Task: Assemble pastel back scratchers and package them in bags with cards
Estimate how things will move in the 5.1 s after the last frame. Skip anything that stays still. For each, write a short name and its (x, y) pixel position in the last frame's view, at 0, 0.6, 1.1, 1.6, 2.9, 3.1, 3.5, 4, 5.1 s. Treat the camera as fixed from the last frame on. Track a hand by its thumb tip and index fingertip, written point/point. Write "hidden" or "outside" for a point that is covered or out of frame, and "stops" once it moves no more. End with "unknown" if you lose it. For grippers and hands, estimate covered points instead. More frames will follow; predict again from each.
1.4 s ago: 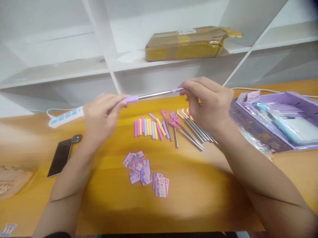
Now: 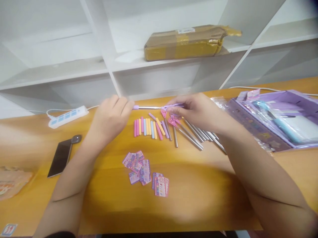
purple telescopic back scratcher: (147, 108) (137, 116) (138, 116) (140, 117) (143, 113) (142, 114) (141, 114) (145, 91) (159, 79)
left hand: (133, 108)/(130, 111) (119, 109)/(118, 123) (123, 115)/(123, 125) (126, 115)/(125, 126) (128, 114)/(126, 119) (122, 115)/(122, 123) (119, 115)/(121, 122) (93, 100)/(94, 106) (75, 99)/(67, 105)
right hand: (166, 109)/(164, 112) (155, 115)/(154, 118) (158, 116)/(158, 122) (157, 116)/(160, 124) (166, 105)/(168, 112) (167, 105)/(166, 113) (162, 108)/(163, 115) (196, 80)/(196, 84) (244, 73)/(252, 61)

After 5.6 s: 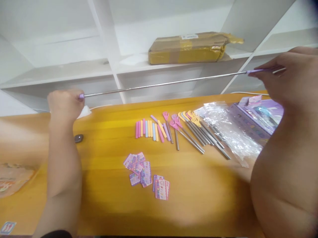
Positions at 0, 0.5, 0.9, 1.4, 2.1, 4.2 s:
purple telescopic back scratcher: (163, 84) (165, 85) (151, 98) (147, 108) (143, 119) (164, 82)
left hand: (82, 98)/(75, 104) (92, 100)/(93, 107) (106, 107)/(105, 115) (116, 116)/(117, 123) (123, 120)/(124, 127) (77, 93)/(80, 102)
right hand: (248, 76)/(255, 68) (243, 73)/(248, 68) (196, 85)/(202, 88) (190, 99)/(188, 107) (167, 115)/(167, 123) (260, 48)/(260, 71)

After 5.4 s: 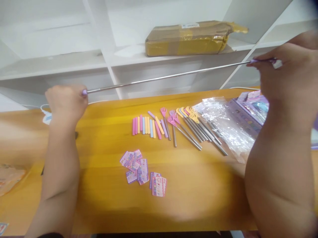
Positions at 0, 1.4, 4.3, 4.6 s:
purple telescopic back scratcher: (165, 77) (142, 115) (186, 58) (154, 75)
left hand: (81, 93)/(83, 100) (123, 115)/(124, 121) (72, 89)/(66, 97) (72, 99)/(65, 107)
right hand: (245, 63)/(256, 54) (159, 112)/(162, 118) unknown

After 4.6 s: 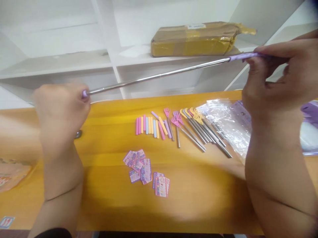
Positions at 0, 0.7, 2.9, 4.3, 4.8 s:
purple telescopic back scratcher: (161, 75) (135, 102) (150, 117) (217, 84) (193, 113)
clear plastic bag: hidden hidden (233, 84) (145, 112) (141, 108)
left hand: (80, 98)/(73, 105) (82, 110)/(80, 119) (143, 127)/(143, 133) (150, 114)/(156, 125) (154, 115)/(153, 118)
right hand: (247, 63)/(253, 53) (185, 100)/(183, 97) (237, 99)/(224, 102) (220, 62)/(210, 86) (164, 115)/(166, 112)

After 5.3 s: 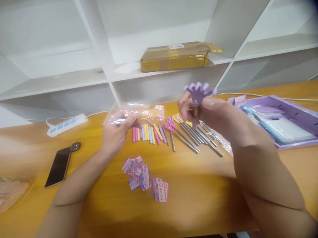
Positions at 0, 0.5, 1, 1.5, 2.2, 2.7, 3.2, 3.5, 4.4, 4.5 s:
purple telescopic back scratcher: (196, 109) (185, 120) (181, 120) (181, 121) (178, 126) (178, 119) (176, 118) (171, 121) (151, 120) (149, 116)
clear plastic bag: (133, 114) (130, 116) (126, 114) (124, 116) (121, 127) (128, 119) (126, 115) (125, 108) (115, 125) (107, 118)
left hand: (137, 114)/(135, 121) (138, 115)/(135, 122) (138, 117)/(132, 121) (141, 119)/(129, 123) (146, 131)/(133, 137) (145, 126)/(139, 104) (142, 118)/(138, 111) (141, 116)/(134, 111) (137, 112)/(133, 111) (131, 108)/(127, 107)
right hand: (196, 99)/(187, 118) (177, 117)/(187, 126) (172, 115)/(180, 124) (173, 116)/(181, 126) (170, 122)/(176, 131) (169, 115)/(172, 122) (166, 117)/(171, 122) (160, 120)/(165, 121) (157, 129)/(165, 129) (165, 126)/(178, 133)

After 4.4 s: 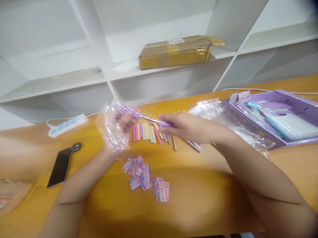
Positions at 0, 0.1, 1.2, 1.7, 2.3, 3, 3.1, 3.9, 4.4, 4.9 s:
purple telescopic back scratcher: (150, 120) (148, 115) (130, 114) (123, 114) (126, 110) (125, 106) (127, 107) (134, 108) (127, 108) (127, 109)
clear plastic bag: (112, 126) (104, 119) (99, 106) (113, 110) (123, 105) (123, 103) (124, 103) (130, 102) (121, 101) (119, 100)
left hand: (134, 111)/(130, 110) (129, 108)/(125, 106) (135, 110)/(135, 111) (149, 120)/(149, 121) (153, 128)/(152, 128) (149, 123)/(150, 125) (150, 123)/(150, 126) (159, 134)/(156, 132) stops
right hand: (156, 128)/(165, 128) (165, 125)/(178, 132) (164, 125)/(174, 131) (150, 129)/(162, 128) (150, 133)/(157, 130) (163, 131)/(160, 133) (161, 132)/(160, 135) (154, 128)/(159, 129) (152, 134)/(159, 133) (151, 136)/(154, 140)

